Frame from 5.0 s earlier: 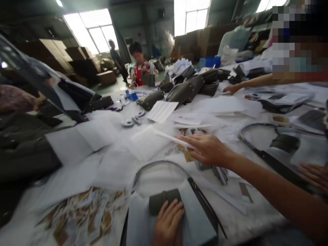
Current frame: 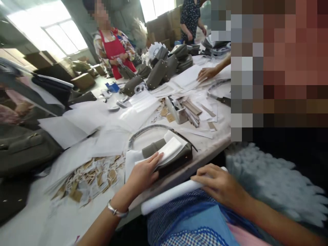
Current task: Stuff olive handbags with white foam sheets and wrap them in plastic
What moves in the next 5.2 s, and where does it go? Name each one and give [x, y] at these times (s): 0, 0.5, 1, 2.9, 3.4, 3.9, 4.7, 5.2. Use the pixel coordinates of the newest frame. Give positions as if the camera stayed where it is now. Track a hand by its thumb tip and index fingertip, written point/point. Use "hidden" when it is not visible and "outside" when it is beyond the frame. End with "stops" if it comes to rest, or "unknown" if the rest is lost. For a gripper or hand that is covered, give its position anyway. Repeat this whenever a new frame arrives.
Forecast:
olive handbag with wrapped handle: [158, 156] [157, 156] [156, 157] hidden hidden [154, 154] [151, 153] [147, 153]
folded white foam pad: [163, 155] [159, 156] [159, 159] hidden hidden [153, 158] [150, 156] [138, 155]
white foam roll: [182, 189] [168, 176] [163, 177] stops
thin translucent foam strip: hidden hidden hidden hidden [206, 110] [210, 122] [211, 145] hidden
left hand: [153, 173]/[162, 154] [160, 174]/[162, 155] [157, 170]/[164, 158] unknown
right hand: [201, 183]/[192, 178] [176, 171]/[166, 169] [178, 158]/[168, 154] [187, 144]/[186, 149] [204, 122]/[201, 122] [205, 123]/[203, 125] [204, 130]/[202, 131] unknown

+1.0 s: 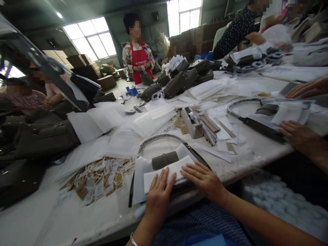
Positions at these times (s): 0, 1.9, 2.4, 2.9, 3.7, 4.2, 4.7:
olive handbag with wrapped handle: [167, 171] hidden hidden [165, 167] [163, 166] [159, 165] [157, 161]
folded white foam pad: [170, 174] hidden hidden [164, 171] [162, 169] [150, 166] [151, 163]
thin translucent foam strip: hidden hidden [226, 128] [231, 144] [230, 170] hidden hidden
right hand: [191, 178]/[180, 171] [204, 164]/[200, 169] [222, 141]/[219, 140] [224, 143]/[222, 145] [222, 152]/[219, 151] unknown

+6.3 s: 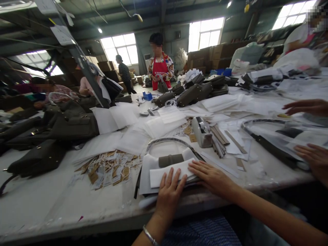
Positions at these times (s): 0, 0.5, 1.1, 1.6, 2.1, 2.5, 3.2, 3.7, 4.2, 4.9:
thin translucent foam strip: hidden [193, 165] [188, 155] [184, 146] [177, 146] [172, 144] [178, 149] [179, 151] [181, 146] [184, 134]
left hand: [182, 186]/[187, 176] [189, 187]/[191, 175] stops
right hand: [197, 180]/[188, 168] [181, 153]/[186, 155] [181, 153]/[184, 151] [179, 148]/[179, 143] [178, 150]/[177, 145] [175, 147]/[178, 148] [181, 154]/[181, 152] [183, 154]/[180, 156] [177, 148]/[179, 147] [180, 131]/[180, 133]

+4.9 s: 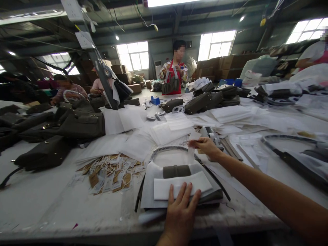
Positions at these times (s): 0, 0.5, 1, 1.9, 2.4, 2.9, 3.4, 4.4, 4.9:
thin translucent foam strip: [194, 145] [210, 195] [212, 202] [208, 190] [213, 205] [217, 214] [216, 211] [205, 188] [206, 188]
left hand: [199, 206]/[201, 191] [199, 206]/[201, 190] [199, 206]/[208, 192] [206, 202]/[204, 190] [204, 202]/[204, 190] [205, 202]/[205, 191] [206, 203]/[206, 193] [205, 206]/[208, 194] [204, 203]/[205, 192]
right hand: [189, 141]/[188, 143] [214, 195]/[203, 191] [222, 210]/[209, 199] [213, 200]/[208, 185] [232, 230]/[221, 220] [236, 244]/[224, 241] [235, 240]/[225, 240] [198, 184]/[200, 184] [216, 135]/[215, 139]

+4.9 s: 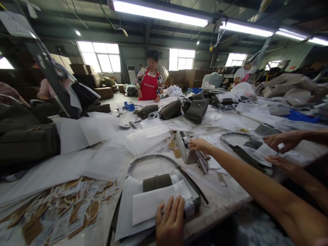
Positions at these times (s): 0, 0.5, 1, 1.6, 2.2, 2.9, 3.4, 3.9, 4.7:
piece of clear tape: hidden hidden [193, 161] [202, 173] [180, 193] [180, 192] [175, 178] [177, 182] [177, 183]

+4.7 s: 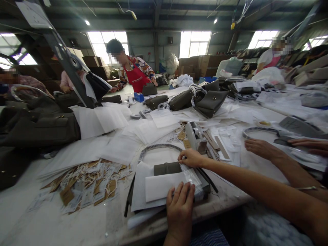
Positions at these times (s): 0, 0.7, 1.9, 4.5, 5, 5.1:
folded white foam pad: [171, 186] [171, 186] [172, 177] hidden hidden hidden
thin translucent foam strip: [192, 180] [194, 180] [193, 169] hidden hidden hidden
left hand: [194, 197]/[195, 186] [193, 197]/[195, 186] [151, 199]/[161, 187] unknown
right hand: [181, 161]/[180, 161] [180, 167]/[179, 167] [189, 201]/[189, 194] [226, 144]/[227, 145] [226, 165]/[222, 165] [218, 186]/[213, 187]

